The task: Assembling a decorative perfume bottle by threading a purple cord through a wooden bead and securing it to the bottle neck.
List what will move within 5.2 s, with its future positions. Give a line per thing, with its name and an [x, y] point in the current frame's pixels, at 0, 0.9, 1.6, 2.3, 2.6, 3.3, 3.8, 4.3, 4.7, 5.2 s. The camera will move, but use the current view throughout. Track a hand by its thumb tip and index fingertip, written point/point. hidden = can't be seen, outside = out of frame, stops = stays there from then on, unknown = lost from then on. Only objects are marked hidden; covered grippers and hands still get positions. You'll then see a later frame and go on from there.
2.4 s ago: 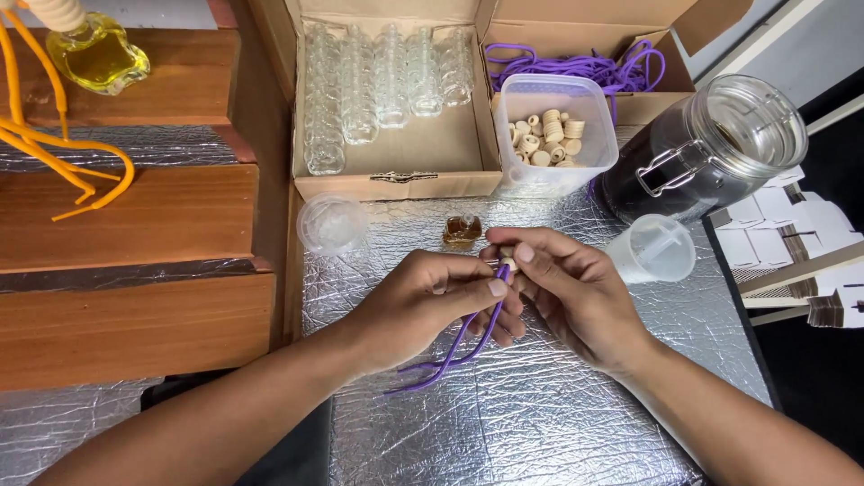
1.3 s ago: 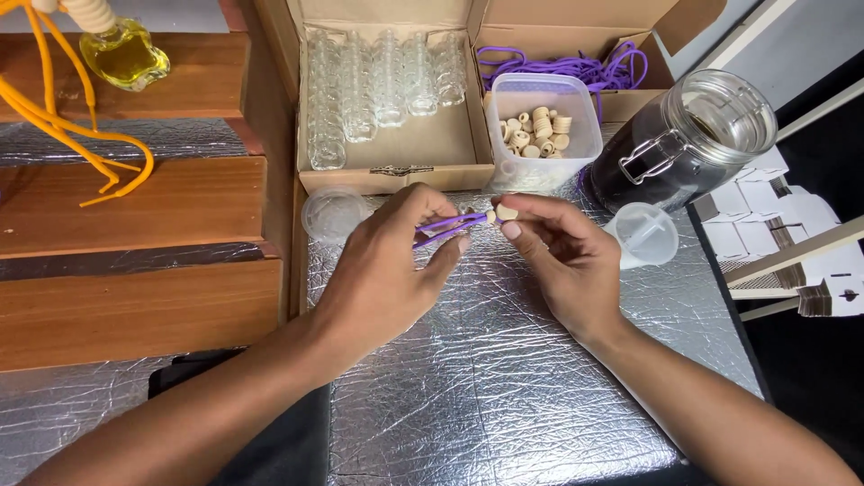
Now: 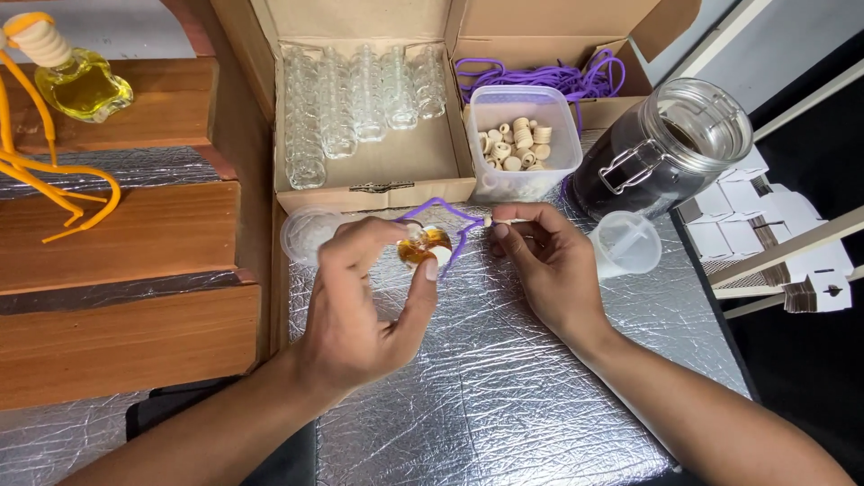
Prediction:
small glass bottle of amber perfume: [424, 246] [463, 272] [463, 273] [467, 281] [468, 282] [473, 285] [470, 289] [477, 287] [476, 287] [463, 291]
wooden cap with purple cord and bead: [487, 221] [495, 236] [475, 244] [478, 246] [478, 249] [480, 254] [479, 259] [480, 253] [479, 253] [473, 263]
left hand: [430, 269]/[408, 230] [466, 287]/[470, 254] [460, 285]/[471, 255] [451, 273]/[468, 268] [451, 275]/[468, 266] [455, 283]/[468, 275] [473, 308]/[480, 275] [460, 293]/[476, 276] [461, 297]/[470, 279] [473, 315]/[470, 269]
right hand: [498, 231]/[496, 215] [509, 248]/[508, 223] [494, 256]/[487, 230] [496, 255]/[483, 233] [496, 260]/[485, 236] [496, 266]/[487, 242] [494, 272]/[487, 248] [495, 264]/[487, 242] [494, 263]/[485, 242] [490, 273]/[483, 253]

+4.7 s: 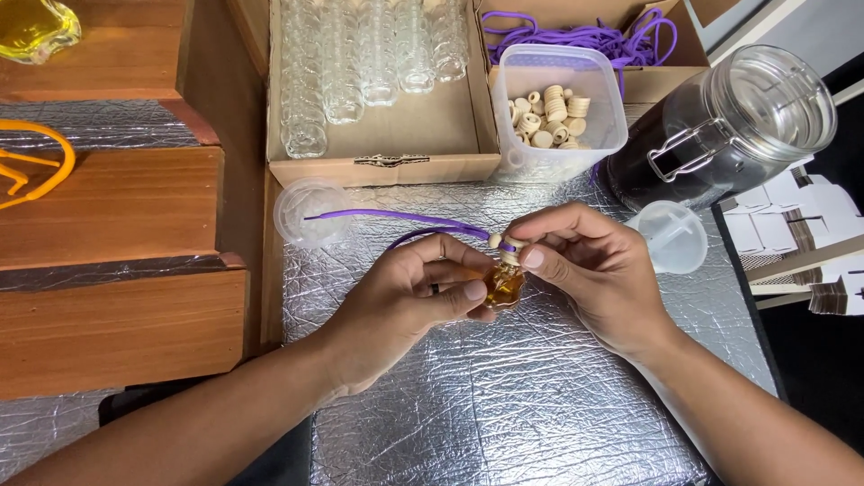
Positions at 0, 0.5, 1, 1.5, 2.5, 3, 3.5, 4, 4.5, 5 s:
wooden cap with purple cord and bead: [506, 247] [499, 258] [503, 254] [502, 256] [500, 257] [503, 260] [505, 259] [505, 257] [505, 258] [501, 266]
left hand: [485, 297]/[493, 276] [499, 323]/[494, 263] [491, 301]/[502, 266] [473, 283]/[485, 281] [493, 308]/[501, 278] [495, 303]/[492, 272] [487, 295]/[481, 272] [491, 307]/[489, 273] [489, 302]/[480, 276] [500, 320]/[496, 276]
right hand: [525, 259]/[515, 234] [519, 271]/[511, 247] [518, 264]/[506, 237] [515, 272]/[507, 241] [516, 270]/[501, 239] [513, 280]/[503, 243] [514, 278]/[508, 240] [517, 274]/[511, 240] [517, 271]/[510, 243] [515, 280]/[509, 252]

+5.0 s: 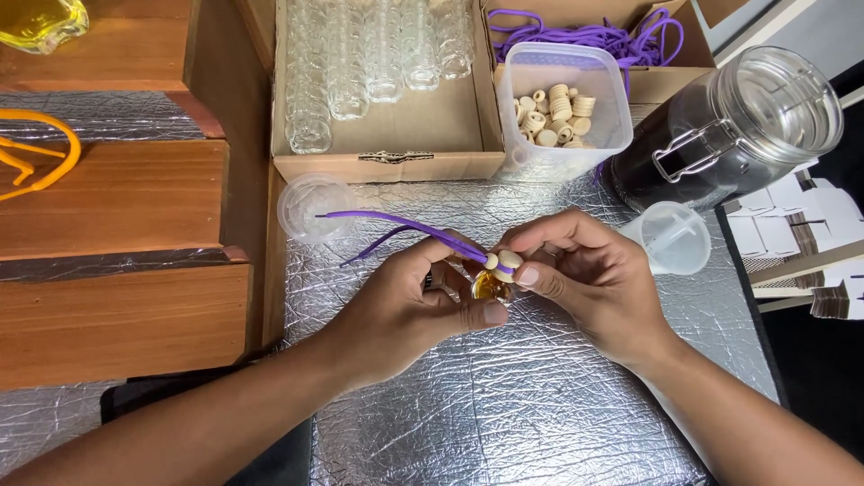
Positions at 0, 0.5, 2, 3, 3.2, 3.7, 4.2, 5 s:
small glass bottle of amber perfume: [489, 286] [483, 287] [479, 278] [478, 283] [478, 283] [477, 285] [477, 284] [480, 255]
wooden cap with purple cord and bead: [505, 263] [500, 261] [502, 259] [500, 263] [500, 263] [501, 265] [500, 265] [497, 240]
left hand: [504, 316]/[499, 273] [506, 324]/[488, 283] [492, 309]/[490, 273] [492, 311]/[482, 285] [491, 310]/[483, 285] [492, 312]/[484, 284] [491, 313]/[486, 285] [484, 280]/[477, 250]
right hand: [518, 277]/[513, 250] [512, 280]/[495, 243] [509, 280]/[501, 243] [504, 287]/[499, 251] [504, 287]/[499, 250] [505, 291]/[499, 252] [504, 289]/[499, 252] [508, 273]/[500, 237]

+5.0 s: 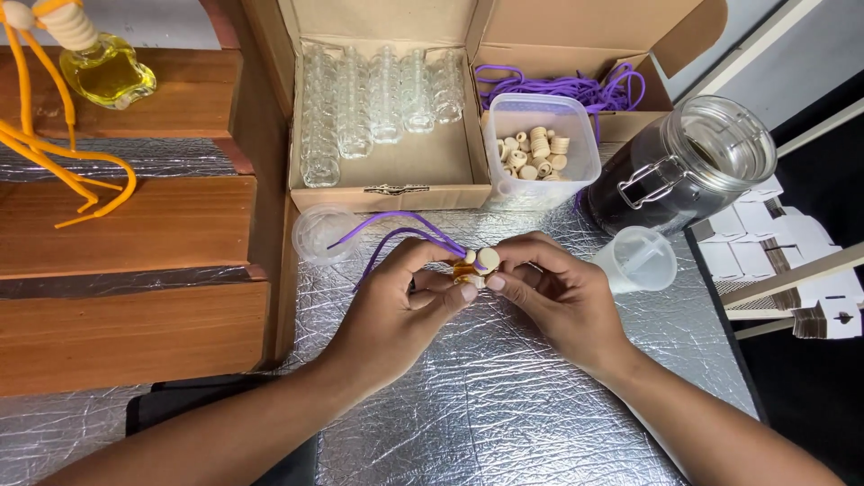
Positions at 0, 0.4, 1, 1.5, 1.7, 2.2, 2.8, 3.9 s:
small glass bottle of amber perfume: [470, 273] [466, 267] [463, 242] [463, 242] [468, 254] [480, 243] [469, 241] [460, 223]
wooden cap with purple cord and bead: [485, 259] [475, 253] [466, 227] [466, 227] [471, 240] [486, 229] [471, 224] [464, 209]
left hand: [473, 294]/[467, 268] [446, 283]/[460, 255] [442, 282]/[452, 235] [432, 260]/[443, 196] [445, 254]/[436, 236] [427, 274]/[419, 292] [454, 275]/[459, 239] [444, 285]/[447, 211]
right hand: [494, 288]/[486, 256] [487, 271]/[478, 245] [502, 261]/[496, 216] [479, 271]/[479, 212] [473, 262]/[470, 229] [487, 252]/[488, 222] [488, 252]/[485, 219] [496, 253]/[465, 231]

